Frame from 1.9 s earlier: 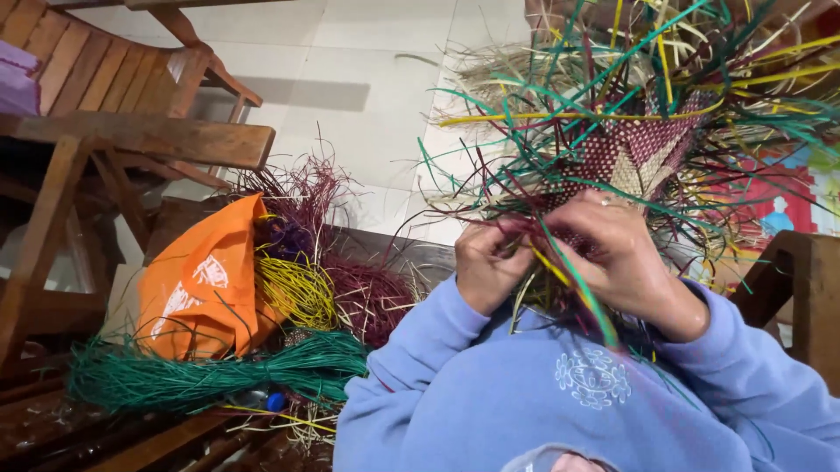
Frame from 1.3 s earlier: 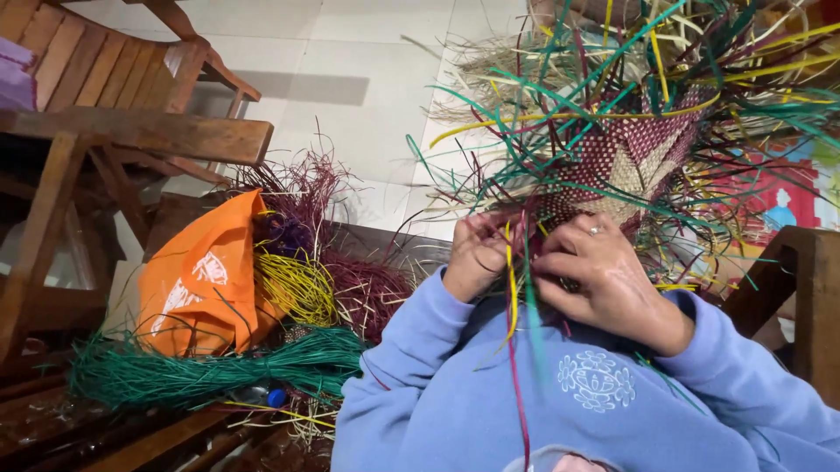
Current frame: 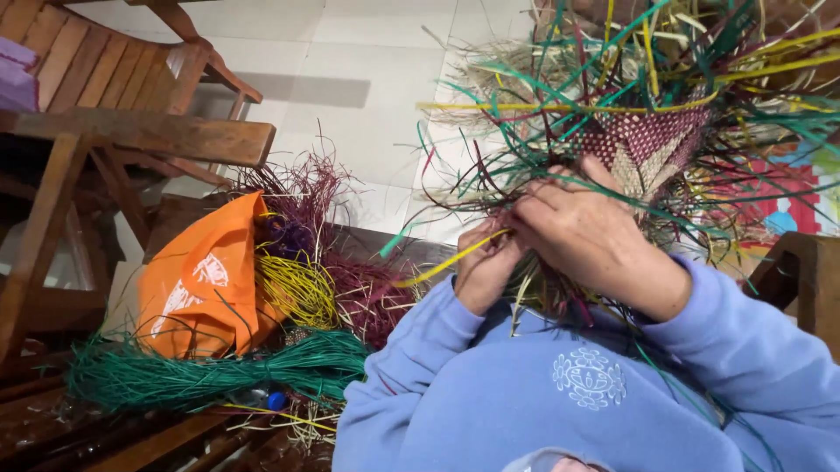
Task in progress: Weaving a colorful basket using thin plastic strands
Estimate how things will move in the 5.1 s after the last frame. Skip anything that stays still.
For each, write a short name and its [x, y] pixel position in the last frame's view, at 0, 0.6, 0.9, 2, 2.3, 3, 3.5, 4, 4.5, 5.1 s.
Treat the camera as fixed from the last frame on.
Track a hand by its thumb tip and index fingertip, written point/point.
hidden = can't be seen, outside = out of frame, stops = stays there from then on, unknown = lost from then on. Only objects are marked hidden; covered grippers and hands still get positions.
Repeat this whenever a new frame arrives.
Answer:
maroon star-patterned woven basket with loose colorful strands: [625, 157] [625, 159] [620, 156] [612, 173] [624, 176] [647, 165] [646, 161] [641, 163] [649, 164] [634, 189]
left hand: [530, 229]/[522, 231] [539, 242]/[529, 233] [529, 233]/[526, 236] [523, 227]/[524, 231] [496, 248]/[540, 238] [555, 241]/[561, 234] [549, 242]/[548, 239] [552, 236]/[550, 239] [552, 236]/[552, 241] [526, 236]/[527, 231]
right hand: [512, 221]/[529, 223] [523, 230]/[528, 222] [514, 219]/[527, 217] [556, 274]/[551, 259] [572, 274]/[558, 263] [562, 238]/[554, 244] [564, 239]/[569, 247] [550, 243]/[562, 234] [573, 240]/[571, 239] [482, 316]/[481, 308]

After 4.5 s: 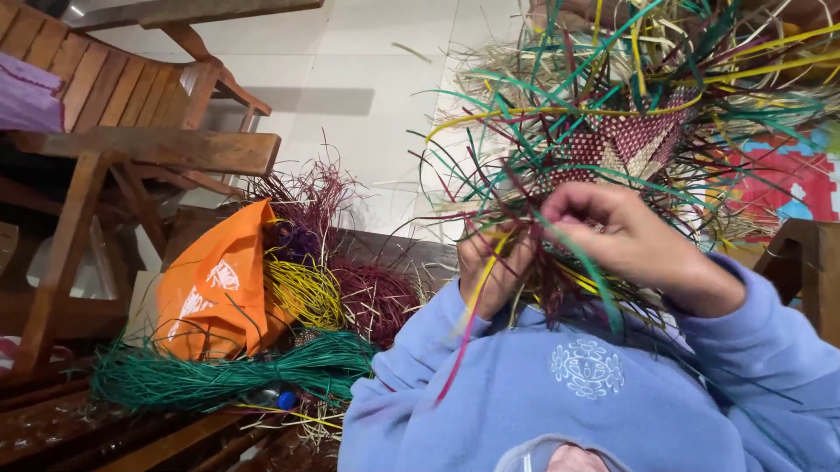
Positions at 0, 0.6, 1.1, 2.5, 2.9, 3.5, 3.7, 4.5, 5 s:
maroon star-patterned woven basket with loose colorful strands: [619, 155] [611, 180] [603, 173] [605, 161] [595, 166] [607, 156] [608, 155] [598, 160] [603, 165]
left hand: [535, 229]/[535, 234] [512, 230]/[514, 226] [496, 221]/[510, 203] [511, 235]/[504, 241] [513, 225]/[517, 226] [522, 230]/[519, 224] [522, 223]/[517, 216] [527, 220]/[529, 217] [524, 223]/[524, 220]
right hand: [548, 230]/[547, 229] [468, 308]/[465, 299] [560, 314]/[528, 306] [503, 232]/[511, 225] [527, 258]/[518, 250] [518, 223]/[512, 212] [526, 216]/[521, 207] [538, 250]/[539, 249] [546, 249]/[541, 245]

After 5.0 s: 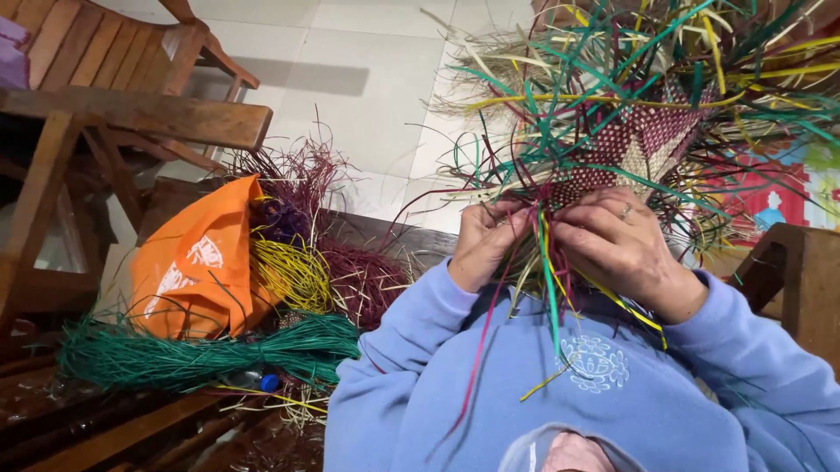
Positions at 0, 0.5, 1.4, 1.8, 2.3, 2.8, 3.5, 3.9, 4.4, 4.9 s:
maroon star-patterned woven basket with loose colorful strands: [622, 155] [620, 151] [632, 149] [634, 150] [633, 149] [619, 160] [612, 172] [620, 162] [620, 160] [613, 178]
left hand: [533, 211]/[532, 208] [537, 214]/[534, 218] [533, 213]/[534, 205] [539, 210]/[537, 200] [544, 209]/[545, 212] [533, 206]/[534, 201] [545, 215]/[539, 210] [546, 227]/[536, 223] [551, 227]/[545, 229] [520, 220]/[532, 215]
right hand: [561, 237]/[555, 234] [553, 229]/[555, 220] [551, 203]/[536, 205] [551, 209]/[548, 197] [546, 197]/[553, 196] [553, 263]/[556, 257] [561, 293]/[554, 294] [560, 231]/[554, 223] [555, 248]/[561, 223] [484, 294]/[483, 282]

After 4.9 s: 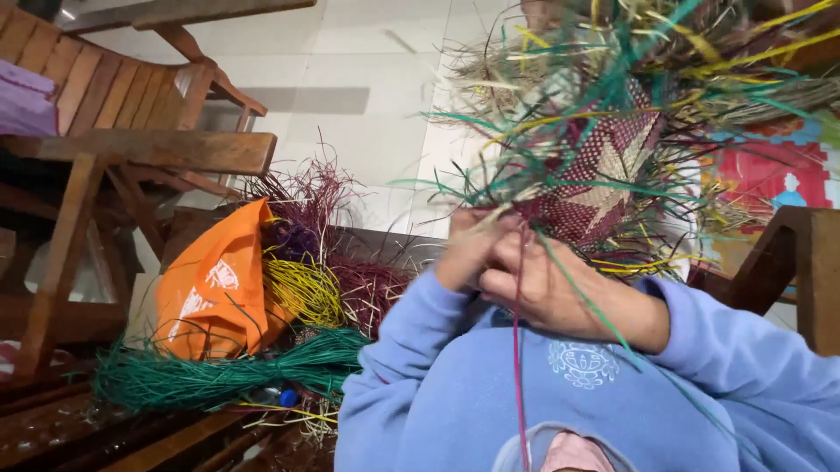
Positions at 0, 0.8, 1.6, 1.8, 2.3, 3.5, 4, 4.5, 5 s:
maroon star-patterned woven basket with loose colorful strands: [596, 173] [601, 153] [605, 151] [604, 150] [600, 149] [602, 142] [600, 142] [595, 156] [592, 155]
left hand: [512, 221]/[524, 215] [496, 220]/[497, 207] [511, 215]/[513, 217] [510, 226]/[511, 223] [518, 216]/[516, 212] [516, 209]/[512, 206] [518, 209]/[513, 209] [522, 215]/[517, 216] [524, 218]/[516, 209]
right hand: [478, 295]/[477, 284] [554, 241]/[528, 233] [515, 212]/[523, 210] [497, 214]/[502, 206] [520, 216]/[512, 224] [523, 204]/[516, 206] [525, 212]/[536, 207] [550, 260]/[557, 258] [551, 243]/[544, 230]

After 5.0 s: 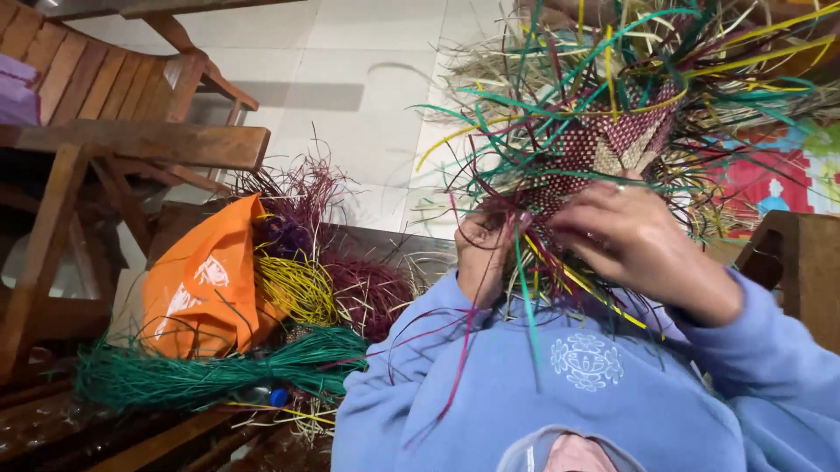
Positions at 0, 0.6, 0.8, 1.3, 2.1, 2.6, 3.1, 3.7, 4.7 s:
maroon star-patterned woven basket with loose colorful strands: [598, 155] [604, 149] [606, 154] [609, 178] [605, 163] [603, 157] [602, 156] [607, 154] [610, 141]
left hand: [526, 218]/[518, 209] [533, 224]/[523, 214] [526, 224]/[518, 204] [529, 223]/[525, 215] [444, 239]/[449, 235] [463, 234]/[469, 229] [516, 218]/[518, 219] [515, 226]/[517, 230] [518, 224]/[516, 218]
right hand: [557, 242]/[550, 229] [536, 221]/[540, 217] [527, 249]/[530, 242] [468, 321]/[477, 310] [567, 220]/[558, 203] [552, 226]/[552, 209] [553, 224]/[555, 213] [530, 224]/[539, 230] [511, 212]/[504, 212]

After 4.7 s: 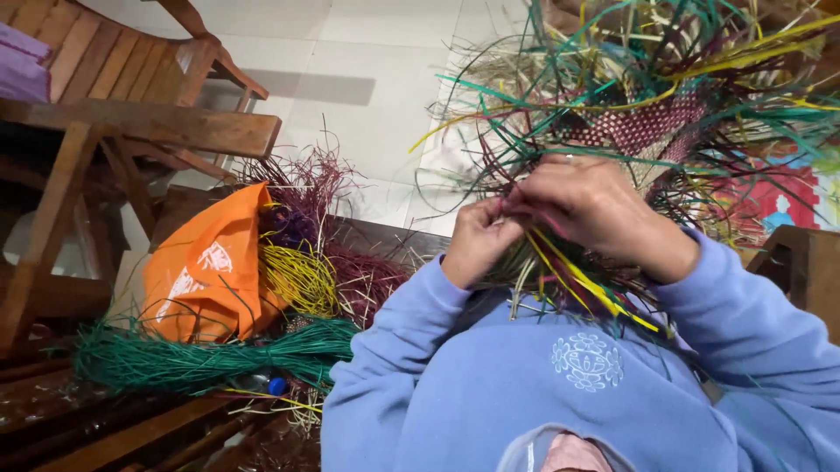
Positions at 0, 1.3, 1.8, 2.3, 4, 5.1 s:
maroon star-patterned woven basket with loose colorful strands: [627, 142] [606, 154] [627, 150] [616, 176] [575, 121] [595, 155]
left hand: [528, 222]/[525, 216] [495, 216]/[512, 194] [529, 223]/[525, 213] [548, 231]/[542, 233] [442, 148]/[452, 136] [535, 183]/[544, 179]
right hand: [524, 208]/[518, 207] [541, 216]/[532, 208] [540, 218]/[547, 218] [637, 332]/[641, 334] [701, 237]/[704, 178] [715, 174]/[738, 134]

